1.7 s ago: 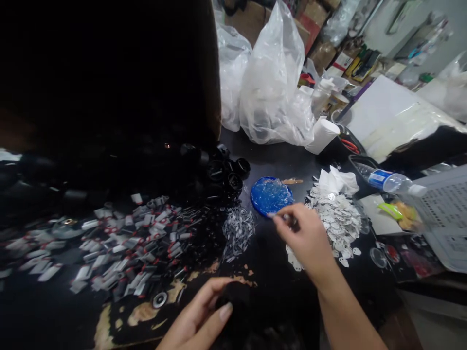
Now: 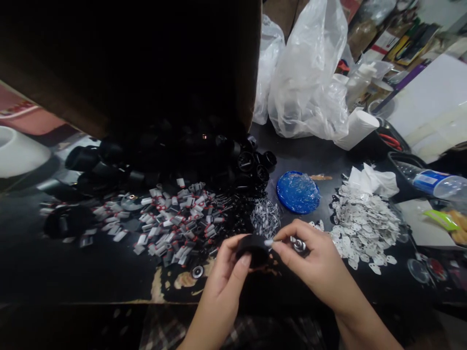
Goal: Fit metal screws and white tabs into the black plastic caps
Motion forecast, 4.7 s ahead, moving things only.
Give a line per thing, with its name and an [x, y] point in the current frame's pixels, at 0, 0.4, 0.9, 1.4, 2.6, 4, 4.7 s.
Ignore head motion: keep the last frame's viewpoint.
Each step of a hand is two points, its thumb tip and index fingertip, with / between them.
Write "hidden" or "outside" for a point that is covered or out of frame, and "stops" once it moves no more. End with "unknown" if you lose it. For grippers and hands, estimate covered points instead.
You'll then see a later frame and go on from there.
black plastic cap: [253, 250] [253, 286] [210, 251] [232, 250] [239, 267] [226, 265] [229, 270]
small dark-handled screwdriver: [298, 245] [290, 269] [252, 246] [268, 254] [279, 276] [271, 276] [292, 258]
small grey and red insert: [269, 243] [267, 284] hidden hidden hidden hidden hidden
left hand: [248, 250]/[251, 238] [247, 278]/[254, 269] [208, 247]/[212, 235] [229, 249]/[231, 238] [233, 260]/[240, 248] [225, 257]/[230, 245] [227, 269]/[229, 256]
right hand: [275, 243]/[274, 245] [266, 281]/[264, 283] [246, 244]/[252, 244] [262, 251]/[254, 248] [259, 269]/[254, 267] [264, 286]/[248, 270] [284, 262]/[278, 262]

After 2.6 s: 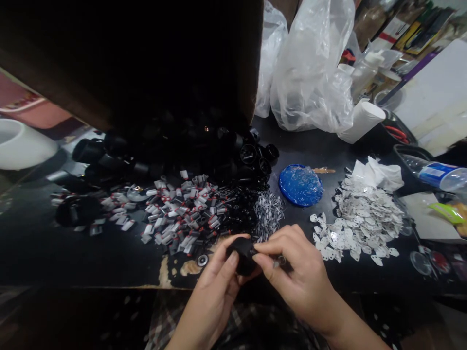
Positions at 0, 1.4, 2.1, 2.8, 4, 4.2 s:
black plastic cap: [242, 255] [230, 253] [233, 257] [245, 252] [262, 249] [259, 245]
small dark-handled screwdriver: [282, 262] [274, 263] [294, 247] [281, 253] [310, 246] [323, 221]
left hand: [236, 248]/[243, 237] [229, 245]/[233, 234] [230, 256]/[232, 245] [245, 248]/[249, 236] [255, 256]/[254, 240] [250, 250]/[249, 236]
right hand: [262, 255]/[257, 253] [267, 272]/[251, 257] [286, 251]/[280, 251] [271, 248]/[266, 249] [299, 234]/[292, 232] [320, 218]/[320, 221]

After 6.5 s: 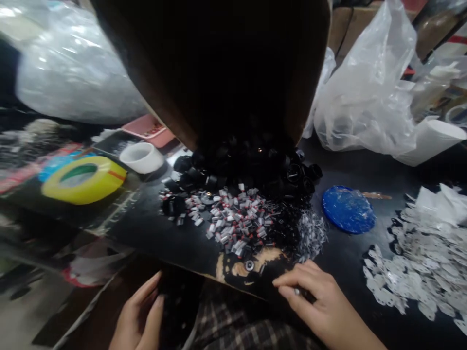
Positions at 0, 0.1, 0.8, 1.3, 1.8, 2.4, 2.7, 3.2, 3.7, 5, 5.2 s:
black plastic cap: [174, 205] [174, 205] [272, 265] [250, 228] [256, 240] [254, 235] [263, 242] [270, 254] [285, 258] [300, 260] [299, 266]
small dark-handled screwdriver: [303, 293] [297, 299] [296, 266] [269, 219] [287, 246] [288, 235] [306, 247] [320, 257] [375, 222] [354, 258] [358, 270]
small grey and red insert: hidden hidden hidden hidden [270, 243] [270, 233] [281, 240] [299, 251] [361, 217] [322, 251] [323, 258]
right hand: [285, 285]/[278, 290] [277, 291]/[270, 297] [275, 263]/[273, 264] [269, 218]/[271, 220] [274, 240]/[268, 237] [283, 230]/[280, 231] [292, 243]/[287, 243] [306, 255]/[304, 255] [365, 216]/[365, 218] [330, 253]/[331, 256] [330, 259]/[331, 262]

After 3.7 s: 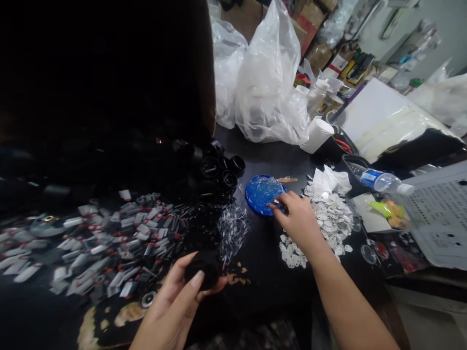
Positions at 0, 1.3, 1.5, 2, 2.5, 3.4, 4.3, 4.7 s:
black plastic cap: [204, 270] [205, 271] [207, 277] [201, 313] [166, 298] [177, 281] [184, 303] [183, 308]
small dark-handled screwdriver: [282, 206] [255, 252] [257, 263] [246, 285] [215, 265] [225, 287] [224, 299] [232, 296]
small grey and red insert: [271, 205] [225, 256] [226, 264] [222, 305] hidden hidden hidden hidden
left hand: [204, 268]/[203, 253] [204, 269]/[212, 257] [201, 278]/[208, 262] [199, 303]/[209, 290] [164, 298]/[171, 287] [178, 279]/[182, 274] [176, 293]/[184, 274] [182, 293]/[193, 279]
right hand: [274, 203]/[275, 205] [232, 255]/[235, 258] [233, 262]/[234, 265] [218, 305]/[216, 305] [210, 265]/[214, 265] [210, 282]/[206, 277] [203, 298]/[198, 301] [201, 310]/[204, 309]

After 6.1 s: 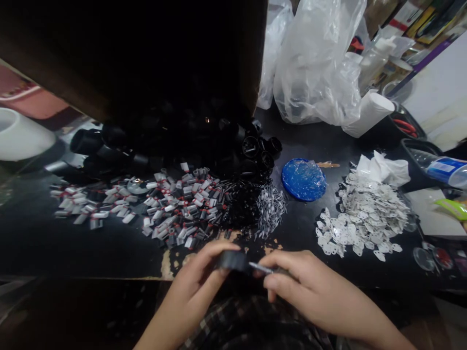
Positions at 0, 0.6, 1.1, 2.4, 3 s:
black plastic cap: [233, 262] [228, 249] [236, 247] [257, 236] [257, 234]
small dark-handled screwdriver: [269, 271] [254, 242] [274, 248] [337, 250] [315, 245]
left hand: [228, 262]/[236, 250] [223, 247]/[223, 234] [233, 244]/[235, 231] [251, 242]/[242, 225] [250, 240]/[247, 226]
right hand: [263, 276]/[254, 282] [256, 238]/[257, 240] [260, 246]/[259, 250] [327, 246]/[325, 242] [302, 238]/[296, 240]

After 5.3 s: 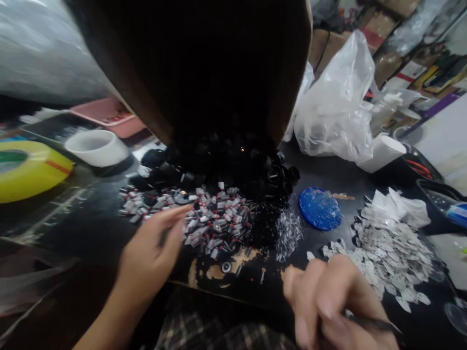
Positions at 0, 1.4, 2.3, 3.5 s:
black plastic cap: hidden [220, 256] [215, 252] [233, 244]
small dark-handled screwdriver: [369, 323] [255, 227] [259, 243] [279, 243]
left hand: [202, 208]/[206, 195] [215, 257]/[216, 244] [215, 251]/[218, 242] [230, 243]/[235, 237]
right hand: [308, 289]/[298, 299] [245, 229]/[246, 228] [244, 235]/[239, 232] [260, 241]/[256, 241]

